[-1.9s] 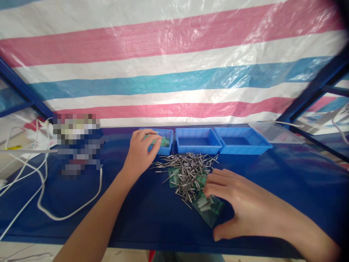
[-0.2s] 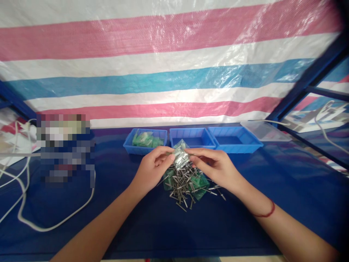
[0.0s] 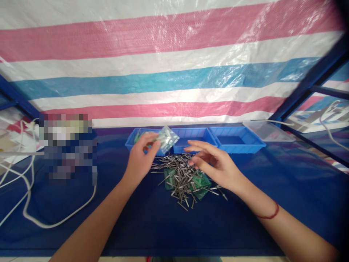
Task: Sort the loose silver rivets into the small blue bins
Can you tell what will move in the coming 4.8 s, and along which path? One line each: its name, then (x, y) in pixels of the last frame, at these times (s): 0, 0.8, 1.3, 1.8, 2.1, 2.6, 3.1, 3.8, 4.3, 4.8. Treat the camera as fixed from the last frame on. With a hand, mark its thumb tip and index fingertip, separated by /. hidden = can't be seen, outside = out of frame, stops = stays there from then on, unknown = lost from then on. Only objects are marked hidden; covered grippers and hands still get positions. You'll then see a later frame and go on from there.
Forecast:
small green plastic packet: (167, 138) (155, 139) (155, 139) (155, 139) (155, 139) (155, 139) (155, 139) hidden hidden hidden
small green plastic packet: (201, 181) (201, 181) (203, 181) (201, 179) (201, 166) (189, 152) (190, 153) (144, 134) (148, 139) (148, 139)
small green plastic packet: (200, 192) (200, 192) (200, 192) (200, 192) (200, 192) (200, 192) (200, 192) (200, 192) (200, 192) (204, 186)
left hand: (158, 144)/(157, 138) (166, 146)/(166, 139) (199, 203)/(205, 184) (193, 185)/(197, 177) (193, 177)/(195, 165) (180, 154)/(180, 158) (180, 155)/(179, 154) (136, 134)/(133, 125) (137, 137)/(139, 131) (152, 141)/(150, 130)
right hand: (194, 161)/(188, 144) (211, 192)/(208, 182) (212, 185)/(206, 182) (211, 177)/(214, 178) (212, 160)/(211, 162) (201, 154)/(201, 163) (204, 151)/(199, 152) (205, 150)/(207, 140) (204, 187)/(202, 182) (206, 191)/(201, 182)

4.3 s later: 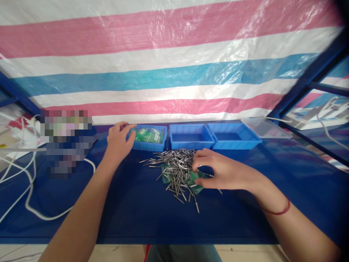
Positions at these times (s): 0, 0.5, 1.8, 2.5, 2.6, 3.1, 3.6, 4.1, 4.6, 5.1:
small green plastic packet: (196, 183) (198, 179) (206, 167) (190, 155) (190, 153) (183, 149) (138, 120) (143, 135) stops
small green plastic packet: (166, 174) (166, 174) (166, 174) (166, 174) (166, 174) (166, 174) (166, 174) (166, 174) (166, 178) (161, 163)
left hand: (135, 133)/(137, 128) (149, 137)/(148, 126) (195, 187)/(197, 189) (182, 160)/(181, 166) (181, 159)/(181, 164) (175, 151)/(174, 153) (135, 127)/(137, 121) (152, 143)/(153, 138) (164, 165)/(160, 172) (158, 152)/(157, 157)
right hand: (199, 181)/(197, 176) (201, 184)/(197, 176) (212, 159)/(217, 162) (201, 151)/(204, 154) (201, 150)/(202, 153) (197, 152)/(196, 149) (199, 147)/(202, 135) (202, 172)/(199, 165) (205, 192)/(204, 193) (188, 170)/(188, 172)

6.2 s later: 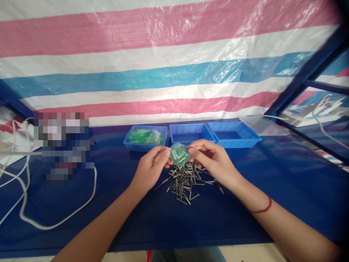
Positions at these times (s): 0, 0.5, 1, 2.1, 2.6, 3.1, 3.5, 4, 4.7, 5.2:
small green plastic packet: (179, 155) (151, 132) (148, 134) (148, 134) (148, 134) (148, 134) (148, 134) hidden hidden hidden
small pale green plastic packet: hidden hidden hidden (192, 159) (177, 149) (183, 150) (180, 152) (139, 125) (142, 129) (142, 129)
pile of silver rivets: (184, 178) (184, 178) (184, 178) (184, 178) (184, 178) (184, 178) (184, 178) (184, 178) (183, 171) (179, 170)
left hand: (170, 153)/(172, 153) (144, 128)/(147, 124) (183, 166)/(185, 152) (190, 170)/(189, 154) (172, 150)/(171, 146) (174, 151)/(175, 154) (174, 151)/(173, 150) (134, 126)/(132, 124) (172, 180)/(168, 150) (178, 188)/(172, 161)
right hand: (190, 151)/(189, 154) (201, 149)/(200, 149) (207, 163)/(208, 165) (205, 152)/(204, 156) (195, 156)/(196, 158) (195, 155)/(194, 162) (194, 157)/(186, 151) (193, 156)/(189, 144) (195, 198)/(185, 156) (183, 187)/(175, 163)

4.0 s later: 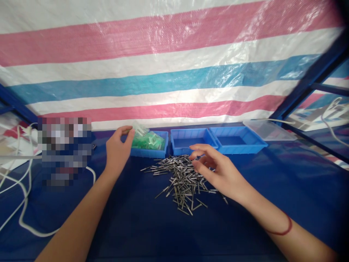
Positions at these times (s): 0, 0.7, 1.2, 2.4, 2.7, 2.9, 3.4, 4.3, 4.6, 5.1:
silver rivet: hidden hidden hidden (210, 244) (217, 251) (214, 231) hidden hidden hidden hidden
silver rivet: hidden hidden hidden hidden hidden hidden hidden (178, 168) (180, 169) (191, 145)
left hand: (135, 132)/(133, 129) (173, 188)/(169, 156) (179, 196)/(173, 167) (179, 201)/(181, 180) (220, 246)/(216, 237) (213, 224)/(208, 221) (179, 176)/(179, 176) (174, 170)/(176, 169) (176, 170)/(179, 169) (164, 167)/(169, 167)
right hand: (195, 163)/(191, 151) (197, 208)/(187, 163) (185, 196)/(176, 170) (226, 144)/(225, 142) (225, 145)/(222, 146) (224, 165)/(220, 160) (205, 190)/(200, 183) (183, 171)/(180, 168) (185, 174)/(185, 173) (194, 147)/(193, 145)

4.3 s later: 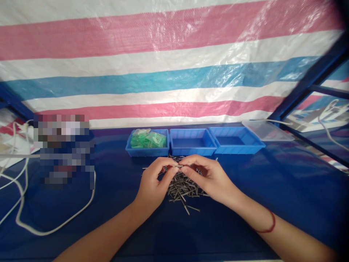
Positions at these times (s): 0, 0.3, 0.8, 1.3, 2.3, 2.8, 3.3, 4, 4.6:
silver rivet: (178, 167) (180, 169) (190, 144) stops
silver rivet: hidden hidden hidden hidden (179, 165) (178, 165) (197, 141) stops
left hand: (173, 169)/(176, 168) (176, 169)/(179, 168) (163, 166)/(168, 166) (169, 171)/(169, 172) (177, 171)/(178, 164) (175, 170)/(175, 165) (178, 189)/(181, 177) (180, 190)/(183, 182) (172, 177)/(180, 176)
right hand: (183, 170)/(179, 167) (185, 173)/(185, 172) (193, 146)/(193, 144) (187, 166)/(187, 169) (184, 166)/(184, 167) (184, 167)/(180, 167) (199, 150)/(198, 149) (197, 196)/(201, 198) (186, 189)/(186, 191)

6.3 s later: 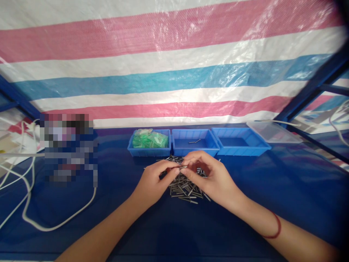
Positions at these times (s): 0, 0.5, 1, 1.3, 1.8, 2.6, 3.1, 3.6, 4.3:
silver rivet: (181, 167) (179, 166) (195, 142) (198, 141) stops
silver rivet: hidden hidden hidden hidden (175, 165) (176, 167) (193, 138) stops
left hand: (178, 171)/(181, 170) (176, 170)/(177, 170) (176, 180)/(178, 181) (177, 204)/(174, 201) (170, 169)/(170, 173) (173, 171)/(172, 173) (173, 172)/(177, 167) (178, 192)/(177, 193) (171, 166)/(173, 169)
right hand: (185, 170)/(184, 165) (185, 169)/(181, 168) (197, 145)/(196, 141) (193, 157)/(190, 152) (184, 175)/(184, 173) (183, 170)/(178, 168) (198, 145)/(194, 143) (194, 159)/(189, 153) (183, 171)/(184, 175)

